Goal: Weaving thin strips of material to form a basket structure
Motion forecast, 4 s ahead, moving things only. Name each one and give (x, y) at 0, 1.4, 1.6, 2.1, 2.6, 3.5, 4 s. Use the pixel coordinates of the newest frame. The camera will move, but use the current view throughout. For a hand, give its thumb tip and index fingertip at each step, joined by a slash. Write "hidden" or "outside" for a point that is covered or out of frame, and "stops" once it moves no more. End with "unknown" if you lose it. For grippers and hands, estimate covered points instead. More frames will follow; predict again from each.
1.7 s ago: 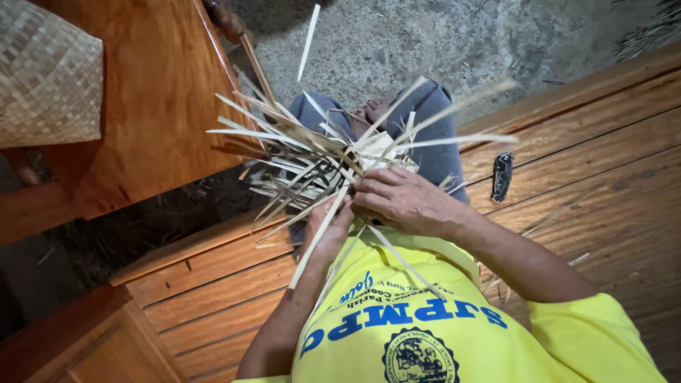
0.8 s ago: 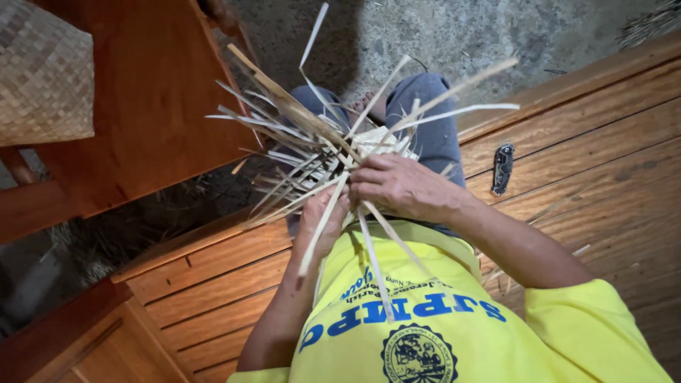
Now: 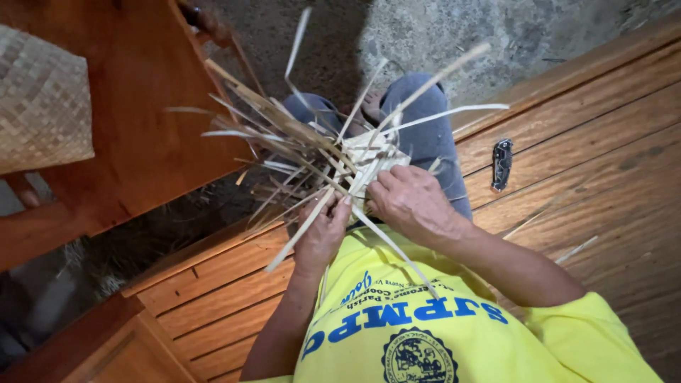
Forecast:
left hand: (348, 202)/(345, 210) (343, 195)/(347, 186) (344, 185)/(349, 183) (354, 191)/(353, 187) (356, 191)/(358, 186) (360, 198)/(362, 195) (357, 201)/(358, 202)
right hand: (368, 195)/(381, 194) (356, 191)/(362, 192) (373, 210)/(357, 202) (376, 198)/(362, 186) (366, 182)/(365, 175) (368, 206)/(358, 198) (358, 186)/(365, 181)

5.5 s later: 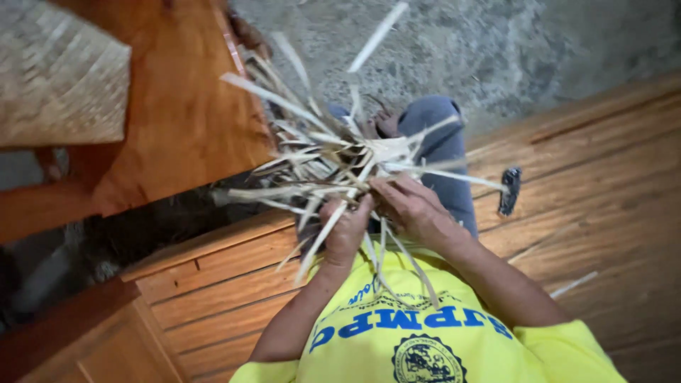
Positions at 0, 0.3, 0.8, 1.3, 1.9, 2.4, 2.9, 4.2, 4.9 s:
partly woven basket with loose strips: (364, 169) (380, 173) (377, 172) (366, 172) (366, 170) (360, 172) (365, 176) (365, 173) (366, 171)
left hand: (372, 200)/(352, 208) (394, 196)/(409, 191) (383, 191)/(379, 196) (361, 205)/(358, 193) (351, 207)/(359, 199) (353, 210)/(354, 205) (351, 201)/(355, 207) (360, 203)/(364, 205) (361, 200)/(366, 196)
right hand: (384, 215)/(372, 181) (411, 206)/(395, 187) (372, 230)/(368, 224) (370, 226)/(369, 215) (354, 211)/(358, 209) (362, 184)/(373, 188) (394, 176)/(390, 172) (387, 208)/(387, 191) (375, 215)/(366, 209)

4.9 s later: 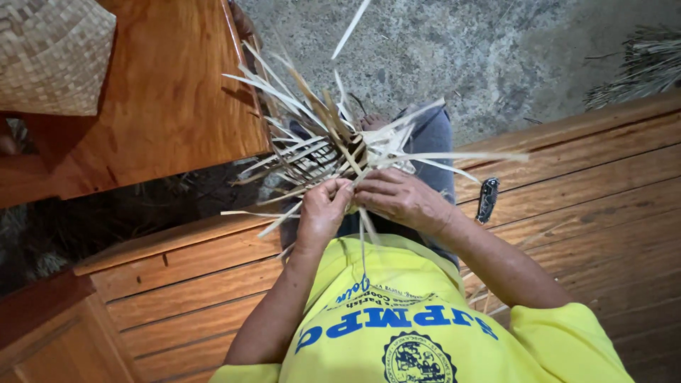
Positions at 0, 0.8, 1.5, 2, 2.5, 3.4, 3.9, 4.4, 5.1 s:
left hand: (347, 190)/(353, 187) (347, 197)/(347, 206) (347, 196)/(344, 205) (354, 192)/(357, 189) (351, 194)/(354, 196) (356, 195)/(357, 190) (360, 198)/(360, 192) (358, 197)/(356, 198) (359, 198)/(358, 193)
right hand: (364, 205)/(355, 197) (361, 201)/(376, 198) (363, 207)/(374, 202) (362, 215)/(375, 218) (364, 203)/(364, 204) (377, 196)/(375, 182) (375, 176)/(383, 175) (382, 200)/(380, 192) (364, 191)/(364, 187)

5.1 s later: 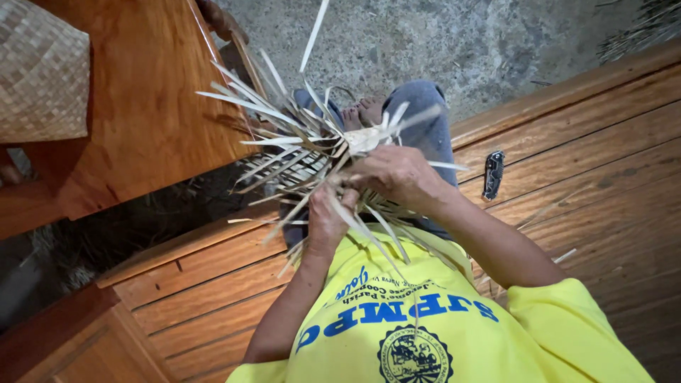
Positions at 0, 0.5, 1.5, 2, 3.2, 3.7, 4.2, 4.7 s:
left hand: (352, 188)/(352, 182) (353, 180)/(353, 181) (355, 185)/(347, 179) (349, 197)/(350, 181) (333, 199)/(332, 194) (337, 197)/(338, 192) (334, 192)/(337, 192) (337, 191)/(336, 190)
right hand: (355, 181)/(355, 176) (365, 194)/(378, 190) (365, 183)/(357, 166) (375, 201)/(378, 194) (336, 205)/(336, 203) (333, 179)/(349, 178) (394, 145)/(407, 168) (359, 193)/(365, 181)

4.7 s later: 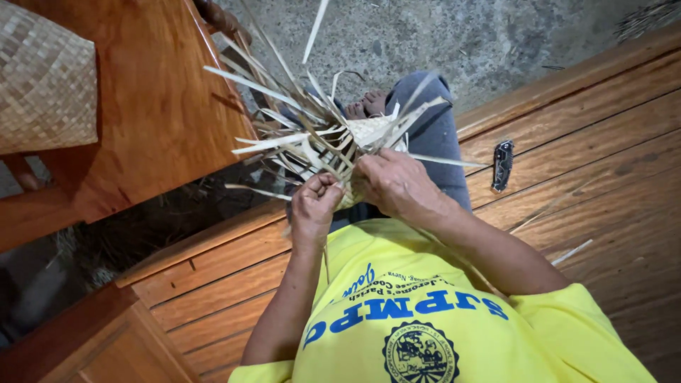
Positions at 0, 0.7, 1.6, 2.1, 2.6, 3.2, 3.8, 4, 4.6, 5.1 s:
left hand: (341, 187)/(340, 186) (341, 187)/(346, 183) (346, 191)/(347, 193) (350, 188)/(354, 196) (345, 188)/(349, 195) (341, 189)/(351, 188) (352, 183)/(355, 188) (354, 182)/(357, 189) (352, 182)/(354, 186) (356, 186)/(353, 183)
right hand: (362, 188)/(368, 176) (360, 193)/(347, 192) (364, 167)/(369, 164) (354, 175)/(359, 165) (363, 202)/(358, 195) (357, 186)/(351, 181) (376, 188)/(368, 176) (375, 196)/(367, 187) (380, 187)/(370, 184) (389, 187)/(377, 180)

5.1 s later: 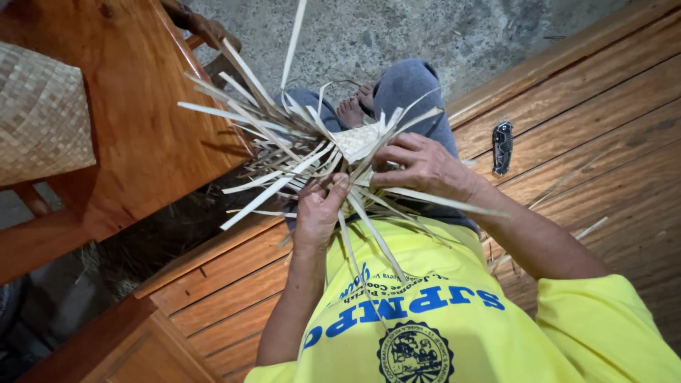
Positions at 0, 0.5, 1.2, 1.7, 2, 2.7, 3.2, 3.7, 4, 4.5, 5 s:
partly woven basket with loose strips: (343, 159) (346, 158) (347, 158) (349, 157) (349, 157) (347, 160) (349, 161) (346, 162) (346, 167) (352, 165) (354, 170)
left hand: (351, 184)/(349, 182) (350, 184)/(352, 180) (352, 185)/(351, 180) (356, 188)/(355, 179) (355, 188)/(355, 181) (354, 189)/(358, 188) (353, 187)/(353, 185) (355, 187)/(354, 185) (346, 188)/(343, 182) (343, 187)/(335, 171) (344, 184)/(338, 175)
right hand: (379, 186)/(368, 180) (372, 183)/(376, 179) (380, 178)/(381, 167) (379, 182)/(383, 180) (374, 195)/(364, 190) (371, 180)/(379, 179) (376, 200)/(385, 202) (365, 177)/(350, 164) (360, 163)/(357, 162) (372, 193)/(377, 184) (360, 250)/(349, 236)

